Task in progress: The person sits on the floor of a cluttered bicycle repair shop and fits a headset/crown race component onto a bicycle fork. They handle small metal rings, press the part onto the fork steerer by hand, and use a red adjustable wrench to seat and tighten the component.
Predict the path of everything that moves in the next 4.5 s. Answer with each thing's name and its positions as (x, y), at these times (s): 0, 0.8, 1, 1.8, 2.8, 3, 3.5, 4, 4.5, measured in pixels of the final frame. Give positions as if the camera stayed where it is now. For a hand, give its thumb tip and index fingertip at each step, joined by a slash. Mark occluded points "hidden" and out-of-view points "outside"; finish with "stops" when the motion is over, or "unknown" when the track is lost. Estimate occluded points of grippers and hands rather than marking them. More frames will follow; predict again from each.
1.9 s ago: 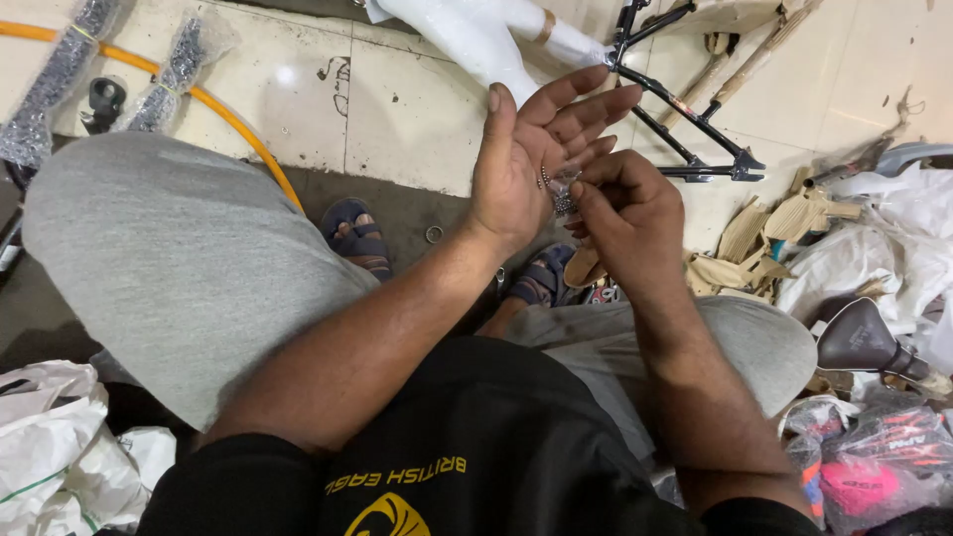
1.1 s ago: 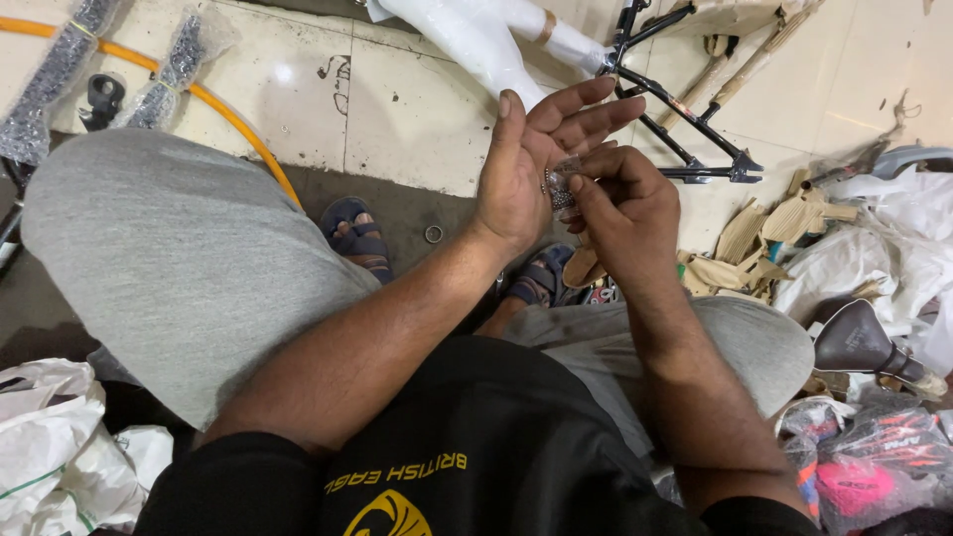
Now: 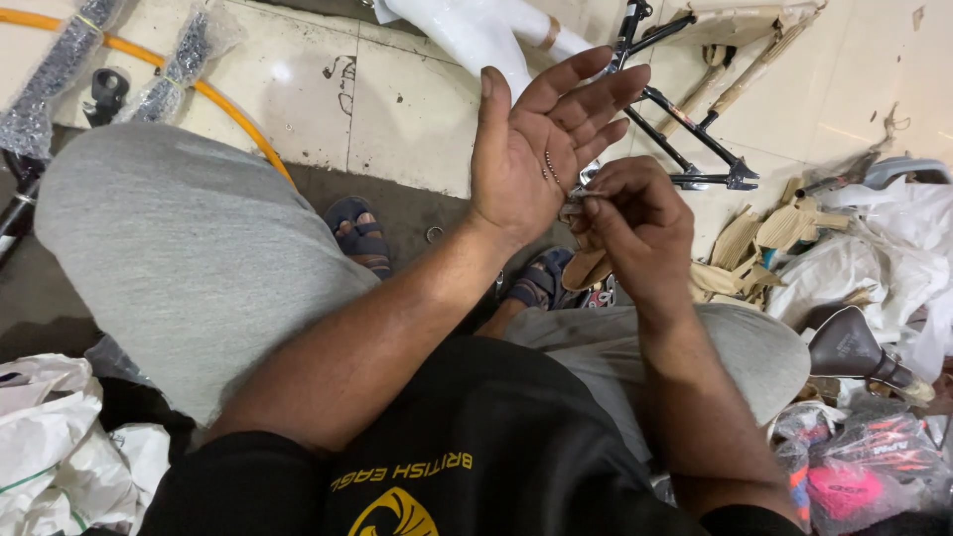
small clear plastic packet of ball bearings: (581, 199) (596, 198) (625, 189) (636, 144) (615, 158) (617, 160) (627, 170) (489, 305) (180, 263)
left hand: (481, 79)/(598, 70) (474, 79)/(593, 73) (511, 79)/(582, 77) (23, 253)/(56, 254) (217, 252)/(230, 251) (211, 258)/(226, 252) (186, 257)/(201, 250) (488, 336)/(471, 298) (203, 264)/(191, 260)
right hand: (592, 200)/(600, 191) (588, 204)/(604, 200) (628, 195)/(652, 189) (662, 158)/(647, 165) (623, 161)/(637, 163) (624, 162)/(640, 164) (634, 174)/(646, 178) (512, 289)/(517, 285) (584, 206)/(592, 187)

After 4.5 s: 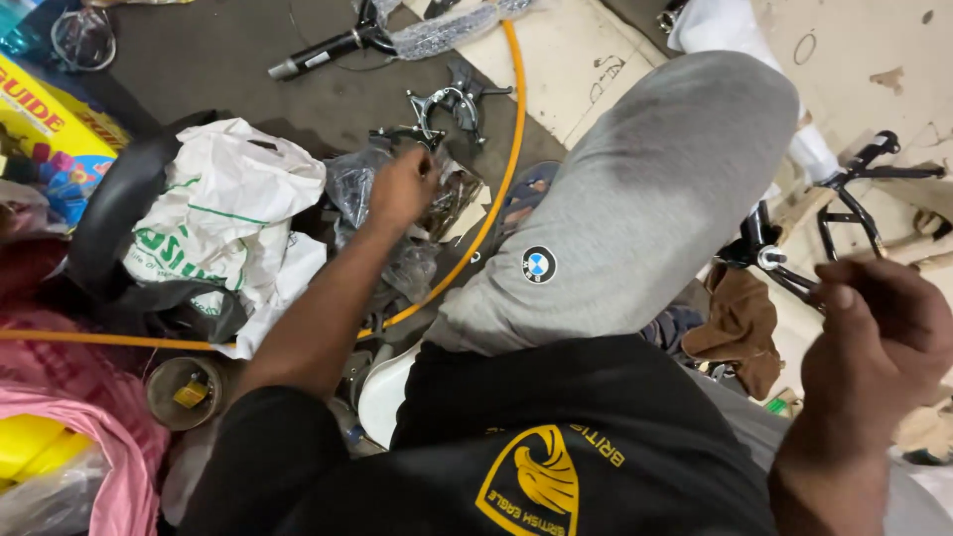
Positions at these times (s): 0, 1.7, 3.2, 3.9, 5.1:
black bicycle fork with bubble-wrapped legs: (395, 33) (395, 33) (395, 33) (397, 18) outside
left hand: (436, 172)/(429, 164) outside (214, 77)/(212, 83) (395, 32)/(394, 61) (916, 209)/(914, 193)
right hand: (836, 293)/(858, 279) outside (843, 378)/(865, 361) (774, 414)/(789, 403) outside

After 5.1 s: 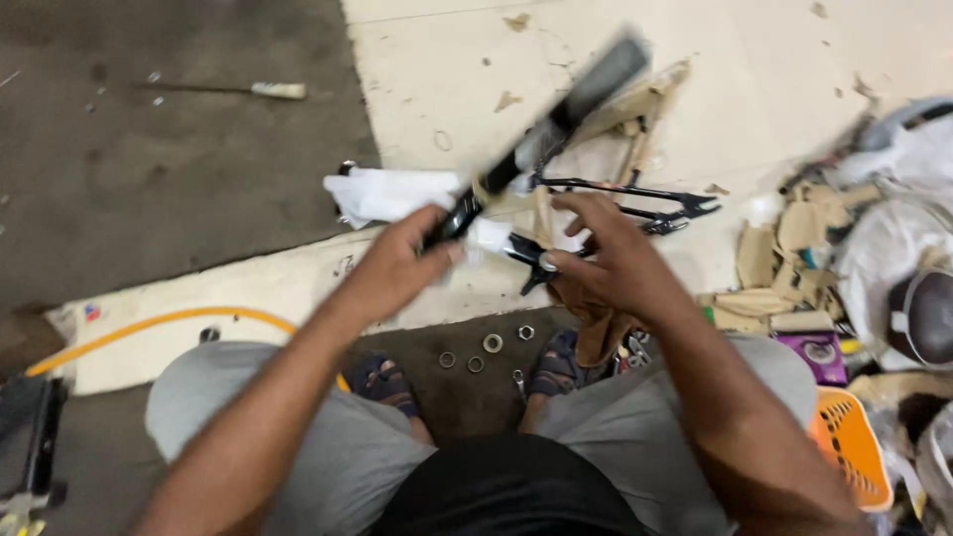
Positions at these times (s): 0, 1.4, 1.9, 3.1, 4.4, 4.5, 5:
black bicycle fork with bubble-wrapped legs: (499, 182) (421, 235) (432, 247) (440, 272) (445, 288) (446, 289) (449, 299)
caged ball bearing ring: (447, 359) (447, 359) hidden (467, 352) (524, 214) (528, 215) (508, 231)
left hand: (460, 254)/(459, 240) (437, 253)/(416, 247) (443, 279)/(419, 256) (427, 303)/(419, 287) (433, 315)/(432, 291) (432, 315)/(432, 293) (434, 321)/(437, 298)
right hand: (548, 262)/(550, 204) (424, 285)/(424, 260) (441, 363)/(436, 353) (460, 392)/(455, 364) (572, 213)/(536, 213) (575, 214)/(543, 219) (550, 235)/(521, 238)

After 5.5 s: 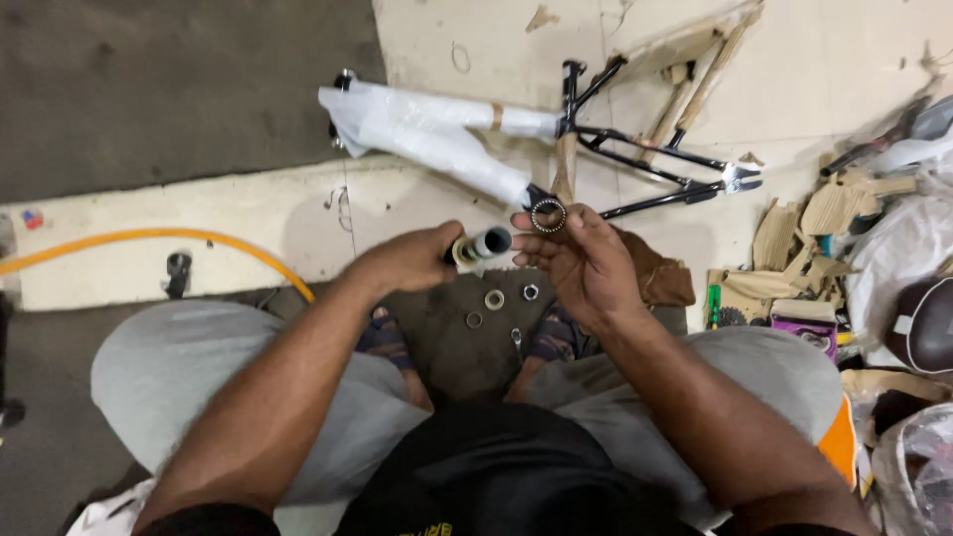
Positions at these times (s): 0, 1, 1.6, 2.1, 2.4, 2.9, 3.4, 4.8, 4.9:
black bicycle fork with bubble-wrapped legs: (471, 250) (476, 240) (363, 242) (356, 261) (359, 259) (365, 260) (368, 260) (381, 275) (382, 276)
caged ball bearing ring: (548, 216) (564, 207) (595, 174) (559, 194) (550, 205) (546, 204) (545, 205) (528, 243) (525, 245)
left hand: (455, 277)/(457, 249) (466, 272)/(457, 247) (391, 241)/(388, 229) (386, 262)/(385, 258) (386, 261)/(385, 257) (395, 267)/(388, 257) (394, 270)/(386, 261) (411, 275)/(409, 270) (412, 280)/(412, 273)
right hand: (577, 215)/(556, 222) (592, 217)/(568, 185) (609, 186)/(607, 152) (569, 201)/(563, 181) (559, 212)/(551, 193) (556, 214)/(549, 193) (554, 216)/(548, 190) (534, 261)/(526, 228) (531, 262)/(522, 230)

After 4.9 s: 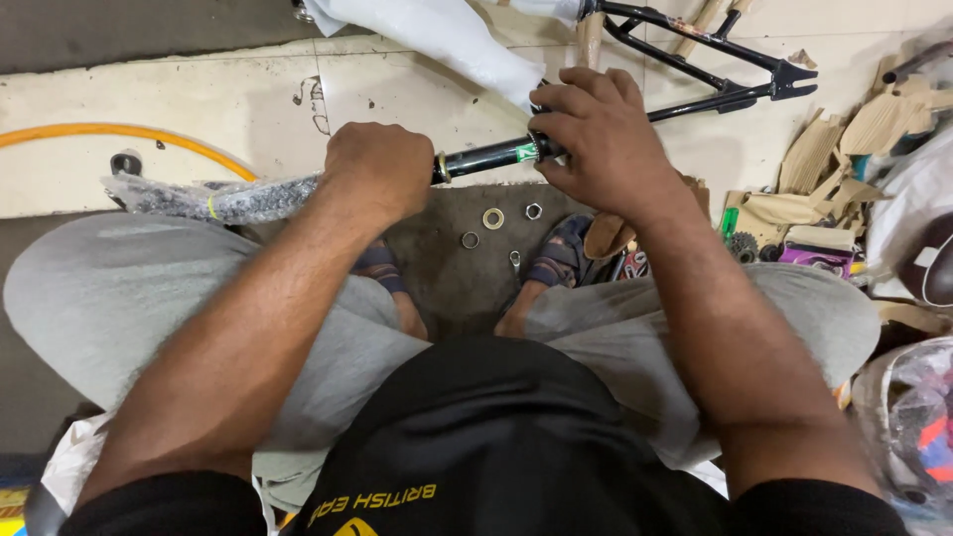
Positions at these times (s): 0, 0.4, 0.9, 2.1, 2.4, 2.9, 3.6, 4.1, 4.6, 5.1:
black bicycle fork with bubble-wrapped legs: (369, 180) (374, 187) (394, 192) (503, 165) (508, 160) (513, 152) (516, 135) (484, 93) (491, 86) (482, 79)
caged ball bearing ring: (538, 146) (518, 162) (467, 186) (507, 163) (506, 160) (508, 155) (513, 136) (494, 68) (493, 50) (481, 52)
left hand: (404, 185)/(404, 178) (408, 192)/(406, 187) (424, 201)/(422, 195) (490, 207)/(464, 178) (497, 208)/(482, 167) (509, 201)/(502, 153) (516, 187)/(510, 137) (495, 129)/(467, 29) (498, 121)/(449, 11) (504, 119)/(429, 16)
right hand: (542, 167)/(535, 127) (528, 184)/(521, 139) (483, 210)/(473, 164) (692, 100)/(714, 61) (634, 99)/(642, 51) (533, 174)/(551, 74) (579, 158)/(549, 47) (560, 153)/(559, 49) (542, 165)/(557, 52) (488, 210)/(532, 86)

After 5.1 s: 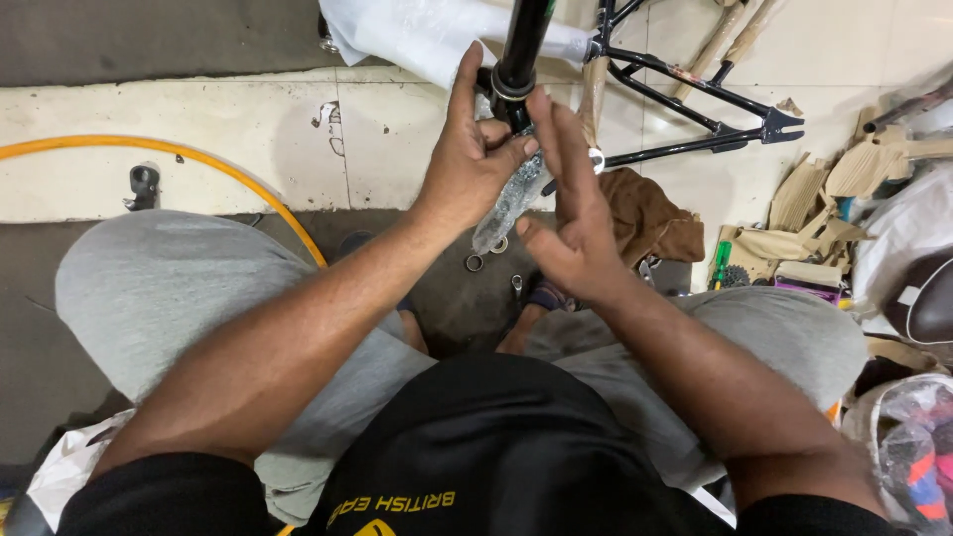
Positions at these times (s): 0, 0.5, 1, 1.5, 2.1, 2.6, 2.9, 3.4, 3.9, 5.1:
black bicycle fork with bubble-wrapped legs: (512, 107) (511, 115) (531, 136) (536, 144) (536, 139) (528, 133) (525, 127) (541, 158) (533, 158) (356, 139)
caged ball bearing ring: (512, 83) (514, 97) (535, 130) (541, 140) (542, 133) (533, 125) (530, 118) (533, 161) (524, 161) (347, 141)
left hand: (529, 144)/(467, 50) (523, 152)/(462, 64) (528, 184)/(501, 90) (527, 188)/(506, 92) (526, 185)/(504, 89) (520, 177)/(494, 84) (516, 173)/(492, 81) (507, 198)/(512, 102) (500, 196)/(506, 96) (334, 174)/(319, 88)
right hand: (520, 223)/(571, 112) (609, 186)/(651, 83) (686, 168)/(809, 22) (679, 102)/(729, 57) (713, 87)/(789, 59) (600, 169)/(674, 77) (581, 179)/(625, 96) (591, 164)/(584, 136) (602, 145)/(590, 116) (475, 57)/(472, 17)

